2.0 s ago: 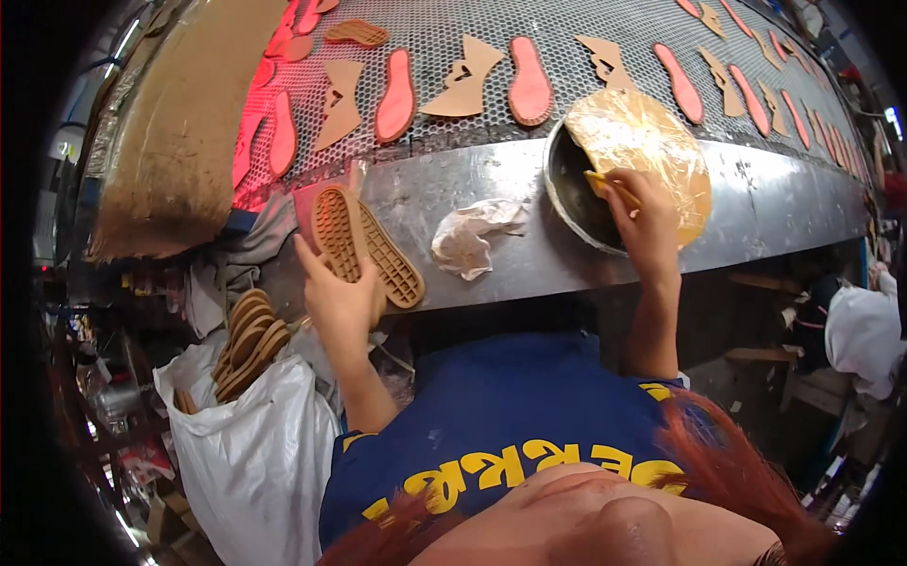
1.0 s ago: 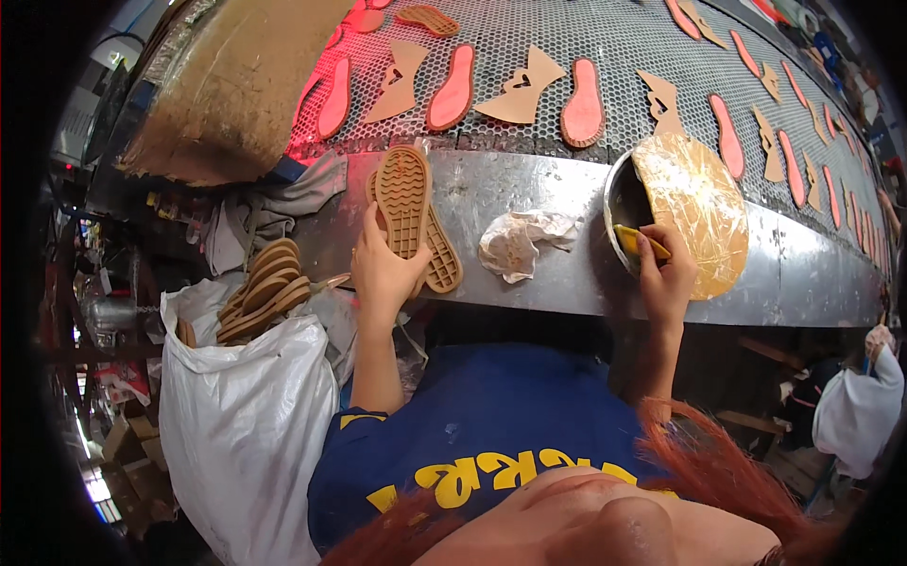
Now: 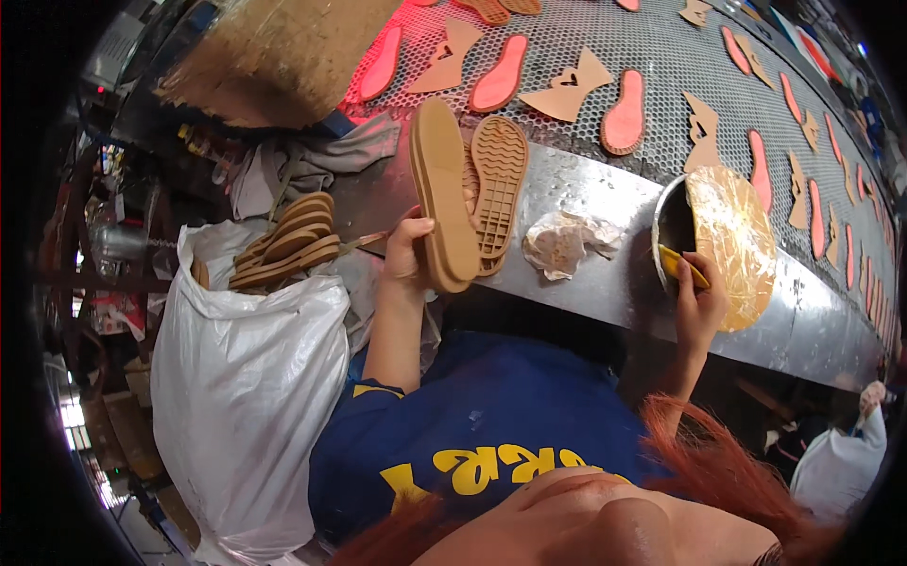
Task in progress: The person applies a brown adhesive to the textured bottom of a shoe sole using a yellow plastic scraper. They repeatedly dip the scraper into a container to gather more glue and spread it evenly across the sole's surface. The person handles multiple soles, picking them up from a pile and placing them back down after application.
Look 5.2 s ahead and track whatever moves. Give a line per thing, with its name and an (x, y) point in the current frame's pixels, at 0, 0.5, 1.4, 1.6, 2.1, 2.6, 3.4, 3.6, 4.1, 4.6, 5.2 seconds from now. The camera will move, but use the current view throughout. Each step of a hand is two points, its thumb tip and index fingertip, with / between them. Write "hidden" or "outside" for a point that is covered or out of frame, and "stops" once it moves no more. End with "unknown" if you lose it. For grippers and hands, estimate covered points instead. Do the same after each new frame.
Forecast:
yellow plastic glue brush: (682, 266) (683, 266) (683, 263) (684, 268) (688, 266) (687, 272) (689, 270) (688, 271) (692, 271) (720, 246) (670, 242)
tan rubber shoe sole: (424, 198) (412, 188) (394, 175) (440, 166) (411, 178) (375, 188) (450, 207) (456, 206) (541, 227) (576, 253) (597, 279)
tan rubber shoe sole: (448, 194) (425, 180) (413, 151) (463, 112) (437, 134) (427, 168) (415, 172) stops
left hand: (427, 220)/(466, 193) (451, 217)/(444, 194) (456, 218)/(413, 189) (465, 230)/(416, 197) (452, 226)/(402, 199) (424, 215)/(391, 191) (448, 199)/(478, 194) (448, 200)/(492, 192) (501, 215)/(565, 223) (549, 242)/(587, 240) (560, 259)/(612, 273)
right hand: (686, 263)/(687, 257) (687, 261)/(689, 256) (690, 263)/(688, 255) (692, 262)/(691, 255) (691, 263)/(693, 256) (689, 268)/(690, 260) (697, 263)/(695, 258) (698, 266)/(695, 261) (708, 266)/(703, 263) (750, 274)/(741, 260) (667, 289)/(677, 260)

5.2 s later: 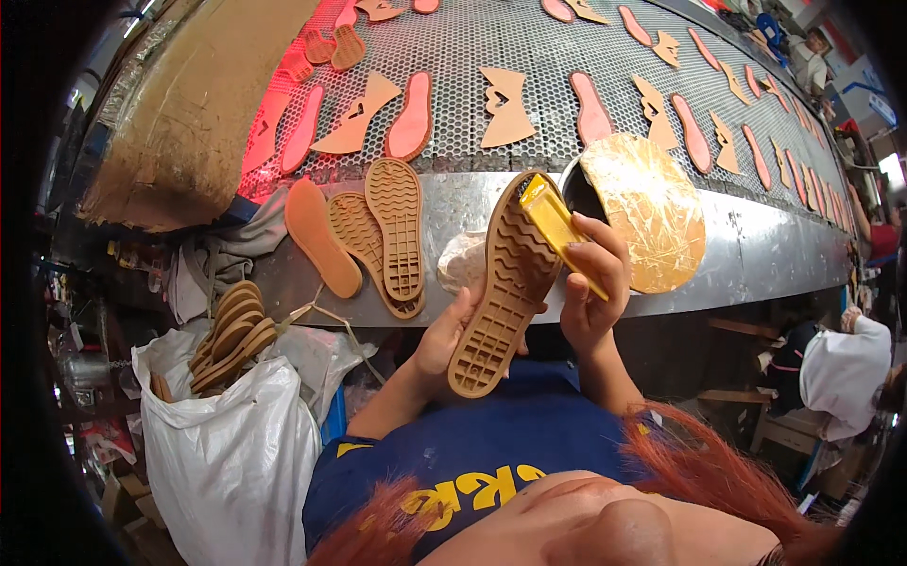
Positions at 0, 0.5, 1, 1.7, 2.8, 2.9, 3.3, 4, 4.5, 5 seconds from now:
yellow plastic glue brush: (558, 229) (551, 242) (510, 287) (505, 330) (510, 327) (509, 327) (515, 321) (605, 219) (607, 219) (538, 229)
tan rubber shoe sole: (505, 287) (499, 286) (480, 260) (480, 237) (505, 267) (508, 269) (509, 270) (405, 278) (400, 278) (425, 287)
left hand: (460, 281)/(521, 275) (448, 283)/(513, 275) (423, 254)/(484, 238) (430, 226)/(490, 209) (451, 236)/(514, 238) (454, 237)/(518, 241) (452, 236)/(522, 249) (463, 278)/(385, 206) (440, 281)/(401, 218) (473, 288)/(470, 223)
right hand: (568, 276)/(574, 243) (566, 284)/(568, 257) (534, 327)/(535, 301) (539, 362)/(535, 335) (560, 293)/(545, 291) (557, 287)/(542, 284) (554, 287)/(541, 271) (612, 234)/(608, 222) (641, 231)/(632, 217) (562, 270)/(562, 246)

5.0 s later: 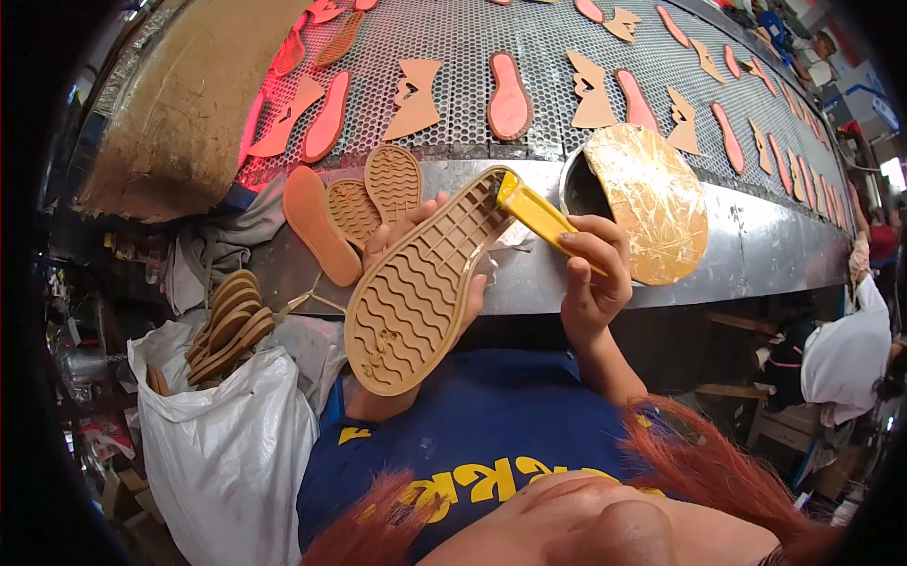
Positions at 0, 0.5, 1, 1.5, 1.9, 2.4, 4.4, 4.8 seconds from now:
yellow plastic glue brush: (544, 218) (460, 278) (433, 311) (438, 307) (444, 313) (458, 324) (719, 210) (669, 226)
tan rubber shoe sole: (428, 276) (437, 281) (444, 269) (463, 270) (466, 271) (456, 274) (398, 13) (379, 22)
left hand: (476, 277)/(474, 210) (389, 226)/(437, 195) (488, 269)/(448, 203) (476, 281)/(464, 209) (445, 258)/(474, 207) (449, 285)/(477, 213) (374, 26)/(404, 8) (364, 219)/(316, 202)
right hand: (568, 260)/(568, 235) (486, 350)/(490, 304) (471, 399)/(466, 351) (489, 401)/(478, 342) (499, 399)/(484, 344) (510, 388)/(513, 349) (753, 255)/(759, 242) (706, 249)/(709, 236)

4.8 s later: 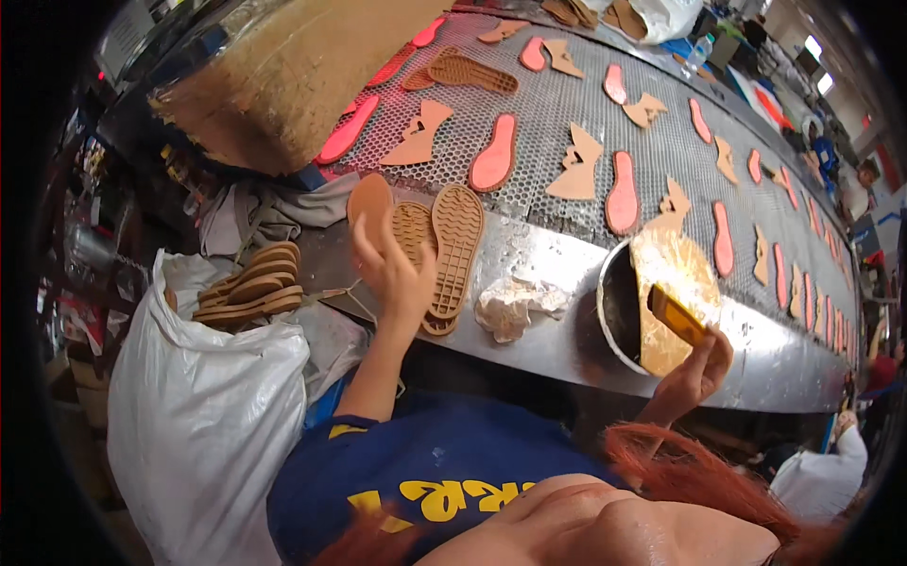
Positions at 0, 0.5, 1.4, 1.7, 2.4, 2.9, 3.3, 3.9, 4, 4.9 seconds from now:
yellow plastic glue brush: (679, 317) (619, 300) (621, 243) (625, 232) (583, 284) (531, 343) (542, 335) (561, 319) (564, 318) (634, 314)
tan rubber shoe sole: (370, 205) (332, 239) (528, 267) (552, 284) (547, 277) (533, 249) (537, 256) (546, 270) (554, 276) (477, 252)
left hand: (419, 243)/(382, 213) (339, 260)/(326, 227) (477, 304)/(524, 302) (494, 325)/(536, 321) (470, 297)/(536, 306) (444, 257)/(533, 268) (446, 236)/(538, 256) (453, 235)/(536, 263) (459, 237)/(540, 272) (517, 292)/(518, 226)
right hand: (707, 342)/(712, 331) (621, 313)/(623, 306) (636, 311)/(636, 274) (625, 293)/(636, 261) (603, 345)/(605, 315) (519, 408)/(544, 373) (572, 373)/(568, 359) (611, 309)/(584, 310) (611, 301)/(586, 302) (624, 310)/(624, 301)

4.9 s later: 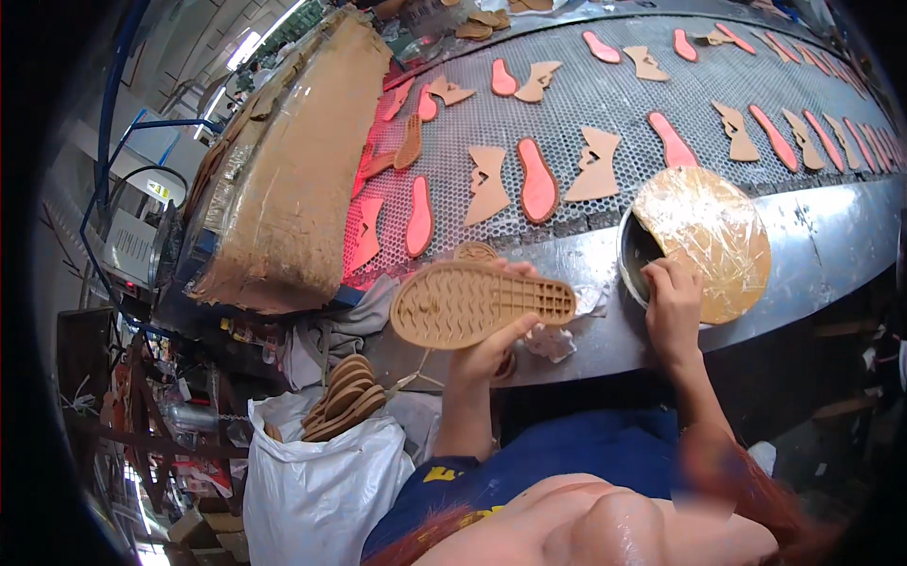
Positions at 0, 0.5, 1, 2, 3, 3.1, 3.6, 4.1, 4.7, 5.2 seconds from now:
yellow plastic glue brush: (645, 287) (679, 267) (590, 300) (504, 370) (523, 381) (522, 382) (577, 331) (550, 256) (542, 321) (536, 344)
tan rubber shoe sole: (479, 303) (497, 341) (495, 353) (519, 337) (535, 334) (534, 337) (515, 335) (527, 334) (529, 333) (538, 319)
left hand: (531, 320)/(505, 263) (548, 349)/(467, 307) (546, 352)/(526, 301) (575, 333)/(519, 287) (575, 356)/(543, 293) (572, 357)/(543, 295) (571, 351)/(555, 298) (473, 303)/(562, 306) (498, 291)/(565, 301) (508, 291)/(562, 294)
right hand: (654, 279)/(649, 271) (726, 294)/(710, 274) (604, 351)/(614, 316) (535, 452)/(540, 394) (571, 457)/(564, 410) (571, 455)/(565, 414) (599, 382)/(621, 356) (580, 279)/(575, 265) (573, 336)/(554, 327) (582, 342)/(562, 339)

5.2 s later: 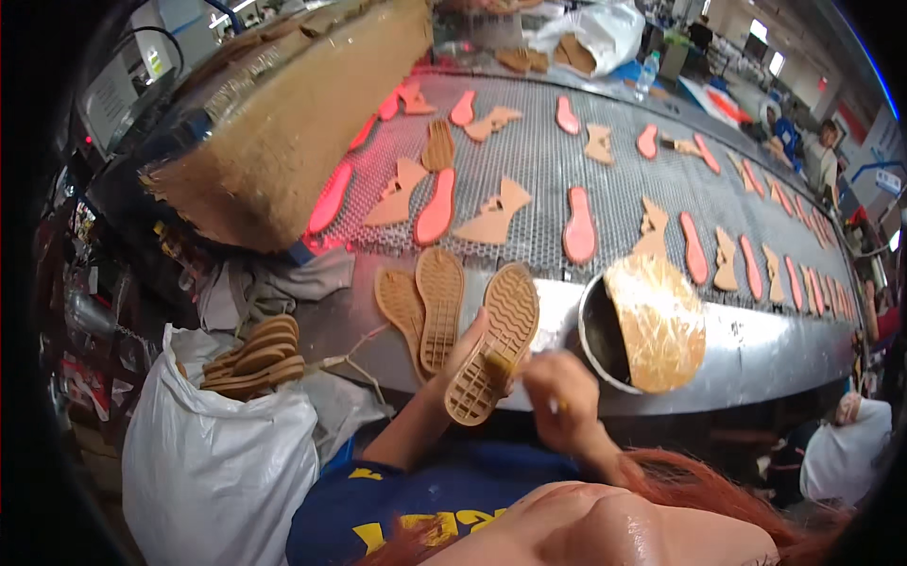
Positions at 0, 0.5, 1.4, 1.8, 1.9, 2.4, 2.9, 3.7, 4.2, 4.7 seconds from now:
yellow plastic glue brush: (503, 365) (647, 352) (642, 332) (625, 326) (627, 331) (621, 349) (640, 299) (597, 314) (571, 342) (540, 386)
tan rubber shoe sole: (493, 342) (542, 250) (472, 153) stops
tan rubber shoe sole: (439, 307) (439, 307) (443, 299) (454, 299) (447, 296) (536, 334) (532, 333) (549, 361) (546, 354) (527, 315)
left hand: (476, 307)/(525, 326) (530, 222)/(561, 231) (468, 351)/(430, 302) (435, 326)/(445, 309) (445, 329)/(457, 311) (459, 379)/(522, 370) (482, 351)/(528, 356) (493, 381)/(546, 386) (479, 362)/(540, 375) (470, 321)/(523, 322)
right hand: (545, 375)/(532, 367) (670, 360)/(669, 349) (657, 337)/(659, 330) (640, 338)/(641, 328) (639, 339)/(640, 329) (639, 347)/(636, 339) (670, 323)/(655, 308) (614, 342)/(622, 322) (596, 367)/(599, 347) (551, 413)/(563, 391)

